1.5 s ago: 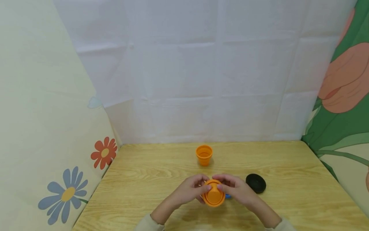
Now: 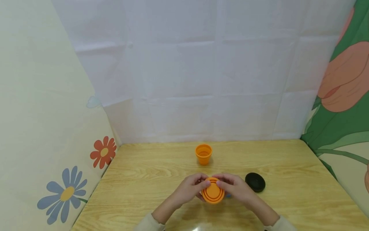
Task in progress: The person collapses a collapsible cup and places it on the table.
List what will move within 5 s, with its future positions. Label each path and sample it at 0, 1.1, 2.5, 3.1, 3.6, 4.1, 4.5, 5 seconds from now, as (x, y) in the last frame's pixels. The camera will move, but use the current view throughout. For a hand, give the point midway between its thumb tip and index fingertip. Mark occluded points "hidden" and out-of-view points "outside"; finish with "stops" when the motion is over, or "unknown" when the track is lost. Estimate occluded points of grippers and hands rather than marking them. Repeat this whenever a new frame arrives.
orange collapsible cup: (213, 191) (210, 187) (194, 182) (192, 183) (190, 184) (191, 187) (193, 188) (194, 189)
left hand: (199, 180) (194, 178) (178, 186) (173, 179) (172, 178) (173, 182) stops
right hand: (201, 178) (201, 176) (189, 177) (186, 176) (184, 178) (185, 180) stops

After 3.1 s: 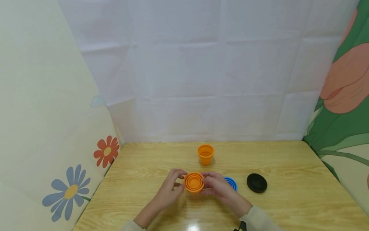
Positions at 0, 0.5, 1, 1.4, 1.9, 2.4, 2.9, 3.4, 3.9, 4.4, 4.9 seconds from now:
orange collapsible cup: (206, 155) (206, 155) (206, 155) (206, 155) (206, 155) (206, 155) (206, 155) (205, 155) (205, 156) (208, 162) (207, 172)
left hand: (175, 178) (174, 178) (175, 182) (176, 183) (177, 181) (179, 163) (186, 152) (190, 152) (191, 152) (193, 155) (193, 163)
right hand: (188, 176) (186, 178) (187, 180) (187, 180) (189, 180) (195, 166) (199, 151) (196, 152) (196, 153) (198, 153) (198, 164)

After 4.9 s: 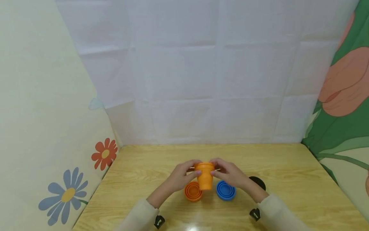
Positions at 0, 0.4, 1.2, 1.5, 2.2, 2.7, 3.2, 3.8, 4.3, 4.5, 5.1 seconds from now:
orange collapsible cup: (205, 175) (207, 184) (209, 192) (210, 191) (210, 188) (210, 185) (211, 185) (210, 182) stops
left hand: (191, 166) (191, 173) (192, 183) (193, 182) (192, 181) stops
right hand: (196, 167) (198, 174) (200, 182) (201, 181) (204, 179) (205, 179) (204, 178) (203, 178) (202, 176) stops

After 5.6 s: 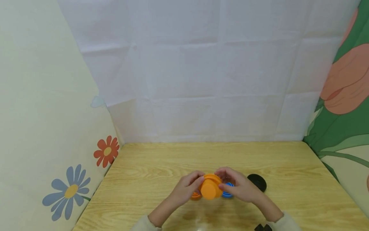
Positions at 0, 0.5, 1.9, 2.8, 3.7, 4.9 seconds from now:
orange collapsible cup: (210, 186) (209, 180) (212, 195) (213, 191) (213, 192) (212, 186)
left hand: (193, 177) (189, 173) (197, 184) (196, 181) (197, 184) (197, 178)

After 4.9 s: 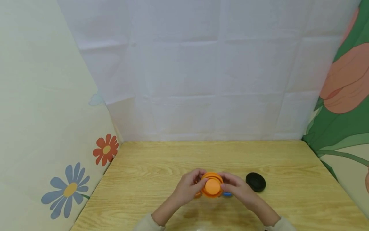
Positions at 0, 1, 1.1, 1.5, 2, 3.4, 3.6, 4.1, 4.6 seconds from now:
orange collapsible cup: (212, 184) (213, 179) (213, 179) (214, 178) (213, 177) (211, 189) (213, 191) (213, 191) (213, 194)
left hand: (197, 176) (196, 172) (196, 172) (198, 172) (198, 172) (195, 176) (196, 182) (198, 182) (199, 184)

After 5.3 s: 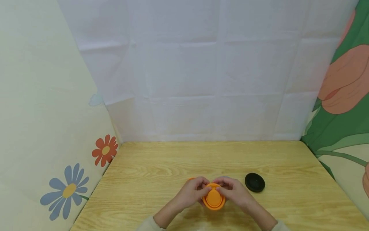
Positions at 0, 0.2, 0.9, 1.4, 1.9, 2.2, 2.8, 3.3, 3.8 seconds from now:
orange collapsible cup: (214, 196) (215, 195) (214, 192) (212, 190) (210, 181) (212, 183) (215, 186) (216, 180) (212, 171)
left hand: (200, 186) (200, 184) (199, 182) (196, 182) (195, 181) (197, 186) (199, 189) (194, 176) (193, 167)
right hand: (201, 184) (202, 182) (203, 182) (203, 180) (206, 176) (206, 176) (206, 177) (209, 171) (206, 164)

